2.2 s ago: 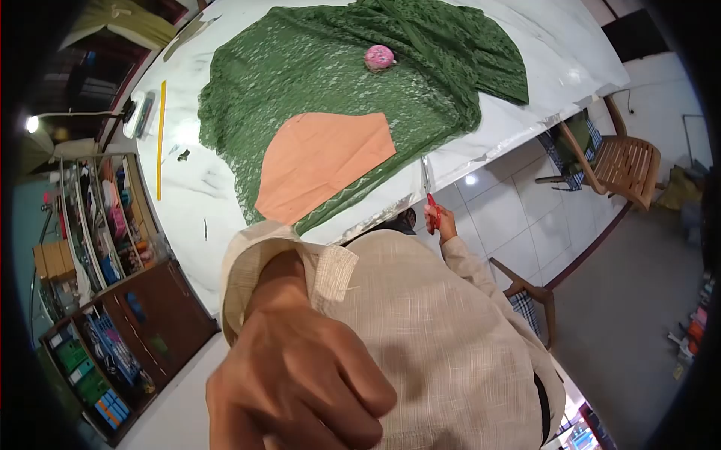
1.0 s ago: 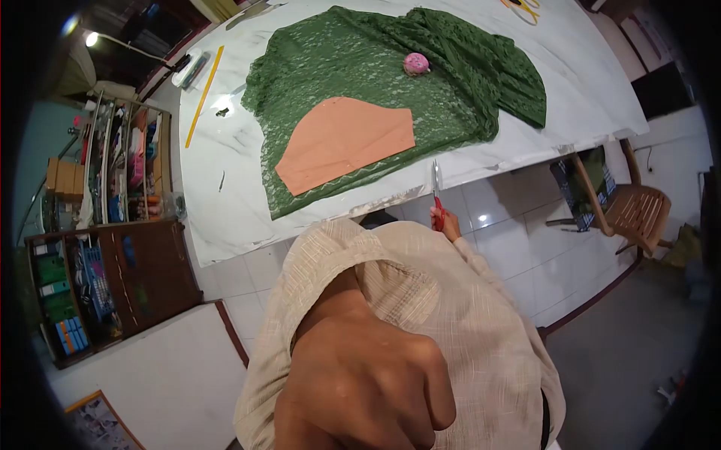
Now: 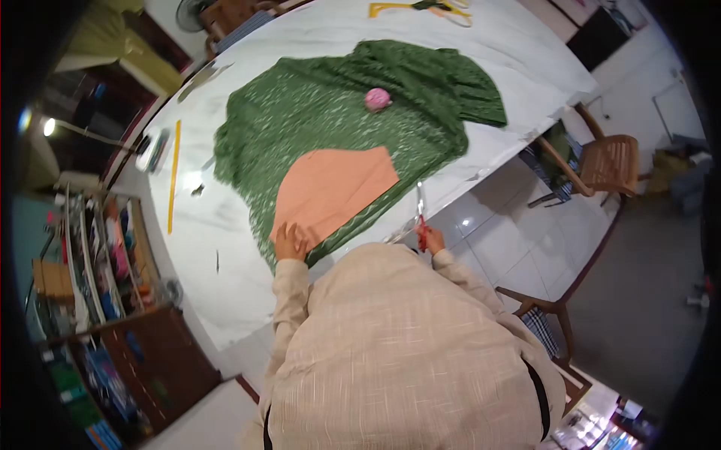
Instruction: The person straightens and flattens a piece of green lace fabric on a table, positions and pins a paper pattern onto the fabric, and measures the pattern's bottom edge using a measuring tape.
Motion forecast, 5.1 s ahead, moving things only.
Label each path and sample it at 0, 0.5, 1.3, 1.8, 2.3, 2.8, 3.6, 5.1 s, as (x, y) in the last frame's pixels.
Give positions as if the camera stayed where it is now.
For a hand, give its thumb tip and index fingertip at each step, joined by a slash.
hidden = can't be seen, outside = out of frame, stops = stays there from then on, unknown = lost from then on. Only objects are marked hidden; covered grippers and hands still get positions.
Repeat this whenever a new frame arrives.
red-handled scissors: (420, 220) (427, 220) (431, 205) (420, 214) (439, 215) (452, 110) (447, 101) (447, 101)
yellow and white measuring tape: (454, 10) (454, 10) (454, 10) (454, 10) (454, 10) (454, 10) (454, 10) (439, 130)
left hand: (304, 241)/(295, 224) (331, 215)/(324, 199) (358, 207)/(351, 186) (346, 215)/(343, 194) (346, 216)/(342, 198) (387, 176)/(383, 160) (427, 97)/(427, 90) (345, 232)/(345, 226)
right hand: (412, 237)/(414, 245) (423, 240)/(428, 249) (432, 220)/(432, 226) (417, 229)/(420, 237) (433, 226)/(434, 235) (461, 123)/(463, 117) (455, 27)/(454, 18) (402, 198)/(402, 193)

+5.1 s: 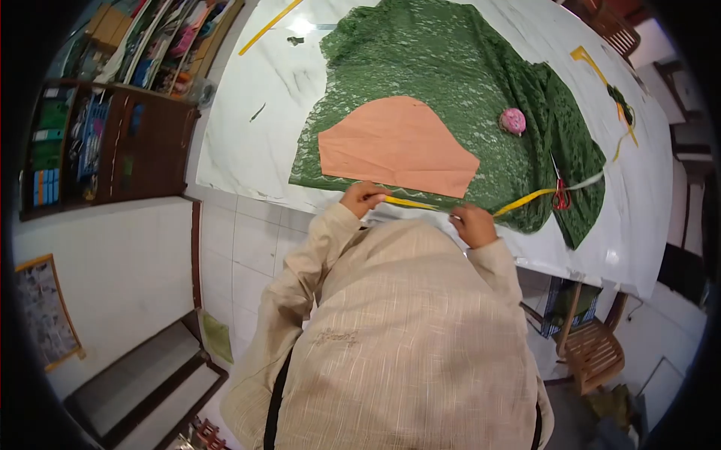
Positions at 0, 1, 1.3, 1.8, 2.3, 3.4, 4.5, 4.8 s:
left hand: (383, 199)/(388, 194) (355, 188)/(355, 191) (353, 185)/(350, 192) (353, 185)/(347, 191) (349, 184)/(344, 191) (347, 183)/(341, 189) stops
right hand: (452, 221)/(456, 216) (426, 200)/(430, 202) (429, 198)/(433, 201) (433, 196)/(438, 198) (429, 194)/(436, 199) (454, 201)/(456, 202) (448, 198)/(455, 201) (449, 198)/(454, 200)

